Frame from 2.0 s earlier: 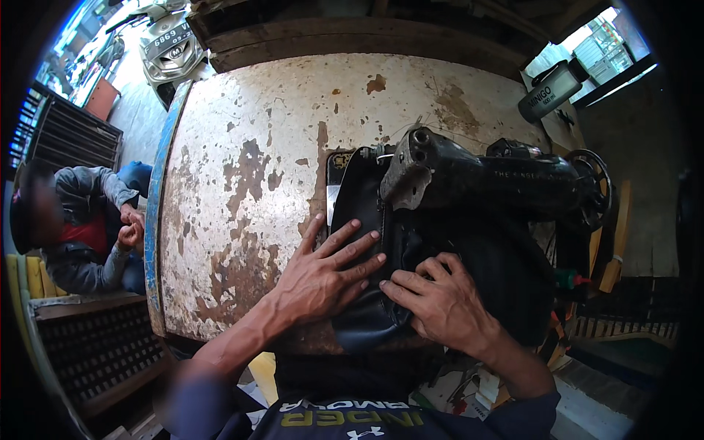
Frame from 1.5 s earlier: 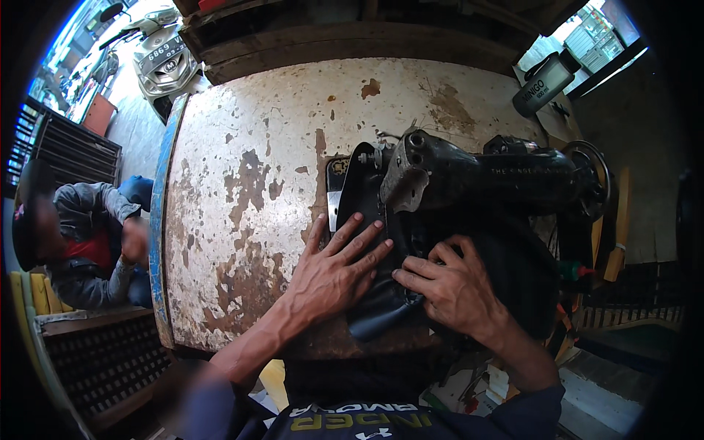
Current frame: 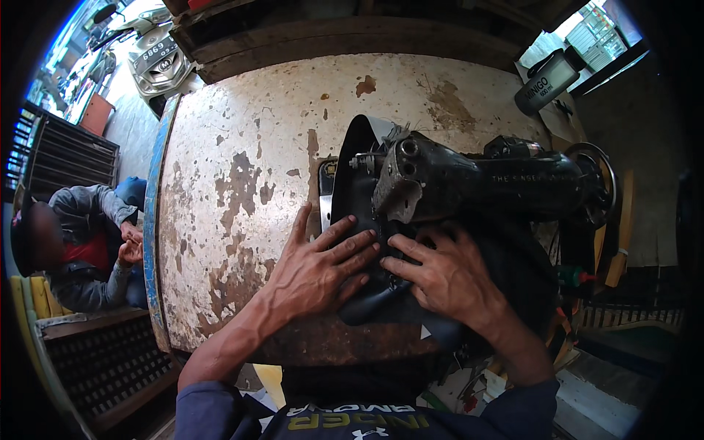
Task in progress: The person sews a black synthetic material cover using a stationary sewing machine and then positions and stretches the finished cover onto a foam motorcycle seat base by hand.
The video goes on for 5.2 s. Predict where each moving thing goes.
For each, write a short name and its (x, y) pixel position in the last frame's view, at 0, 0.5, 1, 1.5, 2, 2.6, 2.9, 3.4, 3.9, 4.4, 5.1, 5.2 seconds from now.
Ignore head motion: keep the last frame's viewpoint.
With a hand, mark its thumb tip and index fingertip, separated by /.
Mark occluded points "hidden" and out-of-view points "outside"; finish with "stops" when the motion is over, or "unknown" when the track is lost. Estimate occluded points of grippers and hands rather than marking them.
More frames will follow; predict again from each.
left hand: (362, 280)/(376, 248) (358, 270)/(376, 241) (373, 263)/(377, 234) (384, 276)/(380, 237) (385, 268)/(380, 227) (387, 271)/(381, 231) (382, 275)/(382, 235) (378, 269)/(382, 228) (385, 272)/(385, 233) (394, 294)/(384, 236) (357, 280)/(383, 230) (352, 274)/(383, 226)
right hand: (413, 281)/(390, 262) (415, 266)/(390, 246) (418, 254)/(391, 234) (420, 250)/(393, 233) (417, 249)/(394, 227) (442, 267)/(424, 240) (413, 265)/(398, 242) (403, 255)/(392, 234) (417, 291)/(417, 258) (428, 279)/(409, 255) (417, 283)/(393, 247) (412, 284)/(391, 246)

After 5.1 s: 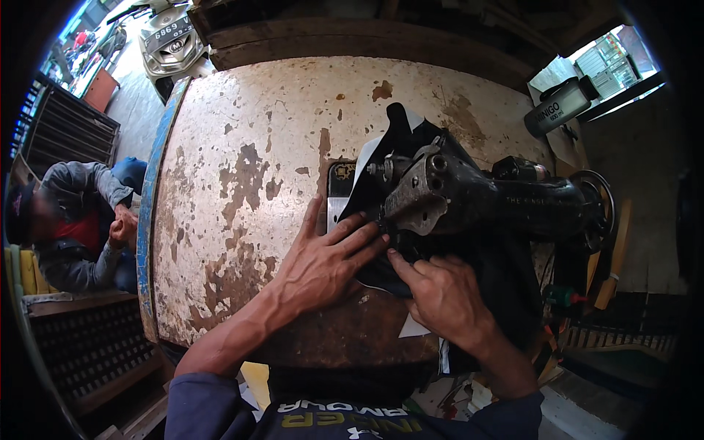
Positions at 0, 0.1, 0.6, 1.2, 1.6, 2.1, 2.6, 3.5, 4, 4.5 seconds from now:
left hand: (355, 284)/(386, 237) (351, 278)/(386, 233) (358, 277)/(386, 234) (354, 264)/(382, 243) (360, 255)/(382, 246) (364, 254)/(379, 248) (365, 242)/(379, 238) (365, 264)/(385, 246) (360, 266)/(379, 250) (357, 275)/(383, 252)
right hand: (415, 292)/(395, 255) (410, 293)/(393, 253) (401, 293)/(398, 251) (400, 300)/(395, 261) (395, 291)/(387, 254) (403, 280)/(392, 256) (400, 265)/(393, 246) (421, 284)/(408, 258) (407, 293)/(401, 256) (405, 298)/(398, 252)

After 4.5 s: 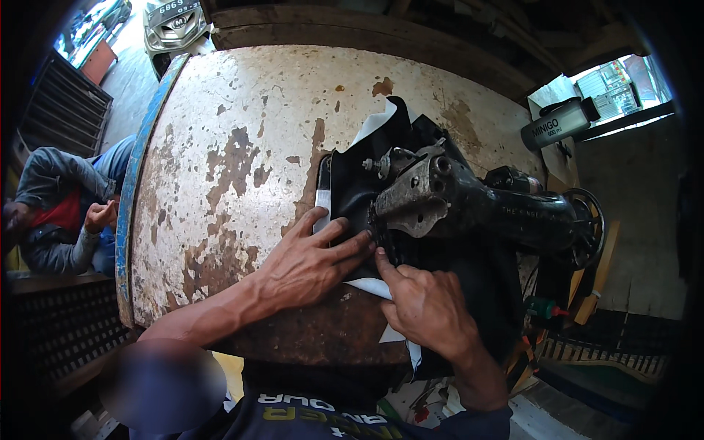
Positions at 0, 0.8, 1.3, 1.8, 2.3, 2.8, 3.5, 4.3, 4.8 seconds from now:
left hand: (340, 271)/(369, 250) (343, 249)/(375, 230) (348, 267)/(371, 242) (347, 254)/(370, 234) (356, 253)/(376, 230) (349, 274)/(372, 248) (343, 258)/(368, 237) stops
right hand: (388, 299)/(384, 252) (375, 284)/(379, 240) (379, 292)/(379, 257) (373, 288)/(378, 242) (369, 284)/(378, 248) (377, 302)/(382, 255) (371, 289)/(377, 244) (371, 300)/(377, 263) (371, 288)/(373, 254)

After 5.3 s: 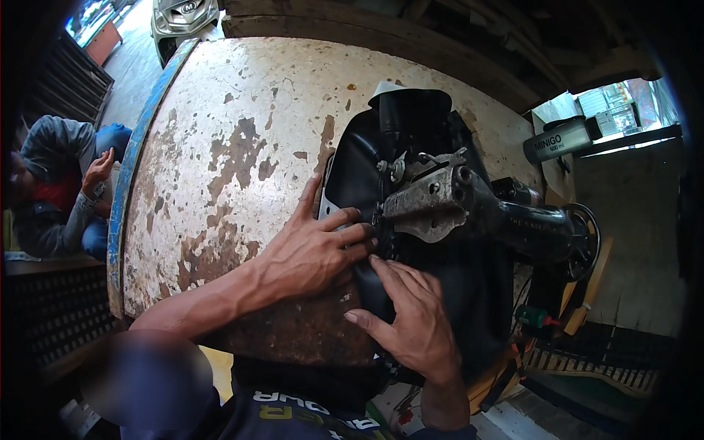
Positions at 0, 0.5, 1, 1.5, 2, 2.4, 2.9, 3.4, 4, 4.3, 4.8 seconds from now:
left hand: (347, 271)/(371, 244) (342, 278)/(371, 252) (342, 262)/(371, 236) (347, 279)/(376, 248) (340, 286)/(369, 257) (333, 276)/(367, 259) (318, 281)/(373, 262) (315, 281)/(373, 261) (310, 289)/(374, 267) (304, 287)/(372, 265) (313, 269)/(371, 248)
right hand: (359, 310)/(379, 262) (374, 304)/(377, 275) (374, 288)/(376, 261) (363, 306)/(381, 262) (374, 357)/(372, 327) (390, 310)/(387, 269) (425, 331)/(426, 317) (405, 338)/(410, 316) (387, 288)/(394, 262) (385, 285)/(392, 256) (388, 271)/(393, 242)

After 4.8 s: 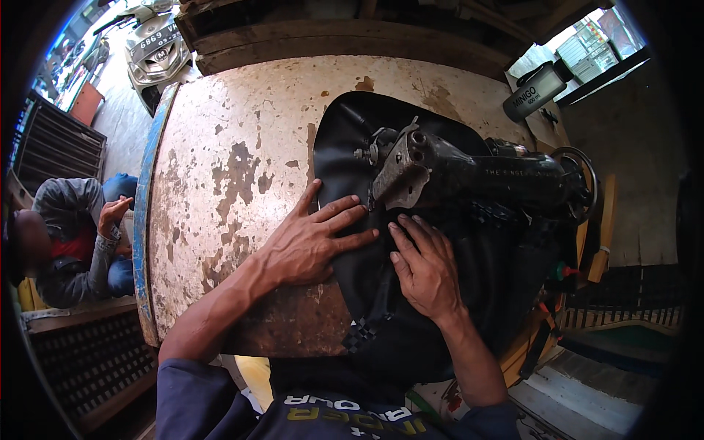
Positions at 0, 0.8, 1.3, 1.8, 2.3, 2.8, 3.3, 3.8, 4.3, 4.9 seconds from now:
black synthetic leather seat cover: (425, 220) (424, 210) (417, 214) (415, 214) (413, 210) (409, 204) (405, 197) (406, 200) (414, 215) (408, 208)
left hand: (327, 267)/(375, 236) (340, 275)/(378, 245) (342, 288)/(379, 254) (337, 282)/(382, 247) (338, 268)/(382, 232) (341, 267)/(381, 228) (350, 264)/(376, 225) (352, 267)/(375, 234) (346, 263)/(374, 228) (358, 266)/(376, 226)
right hand: (395, 254)/(394, 225) (390, 239)/(390, 213) (394, 239)/(393, 211) (395, 230)/(394, 207) (395, 218)/(395, 210) (398, 211)/(391, 187) (393, 200)/(383, 170) (388, 230)/(397, 202) (391, 230)/(397, 212) (394, 217)/(397, 192)

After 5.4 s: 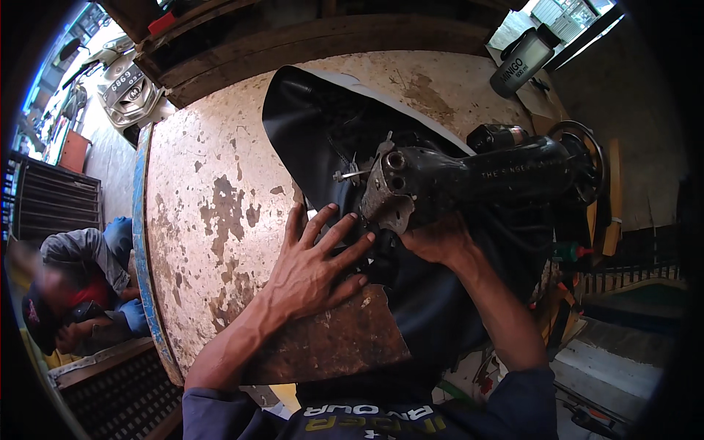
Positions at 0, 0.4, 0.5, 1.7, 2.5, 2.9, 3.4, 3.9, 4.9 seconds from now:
black synthetic leather seat cover: (409, 205) (410, 202) (409, 202) (398, 184) (409, 172) (370, 203) (403, 224) (326, 155) (193, 311)
orange-handled scissors: hidden hidden hidden hidden hidden (516, 258) (516, 258) (516, 258) (492, 255)
left hand: (360, 280)/(370, 240) (360, 280)/(373, 241) (358, 280)/(371, 241) (368, 267)/(377, 231) (351, 81)/(360, 77) (259, 130)/(262, 128) (277, 133)/(293, 113) (187, 149)/(184, 151) (287, 343)/(267, 311)
right hand: (388, 215)/(385, 186) (386, 210)/(382, 170) (386, 208)/(380, 165) (386, 183)/(371, 140) (447, 126)/(384, 121) (424, 256)/(451, 218) (483, 240)/(491, 238) (406, 182)/(405, 172) (505, 269)/(507, 244)

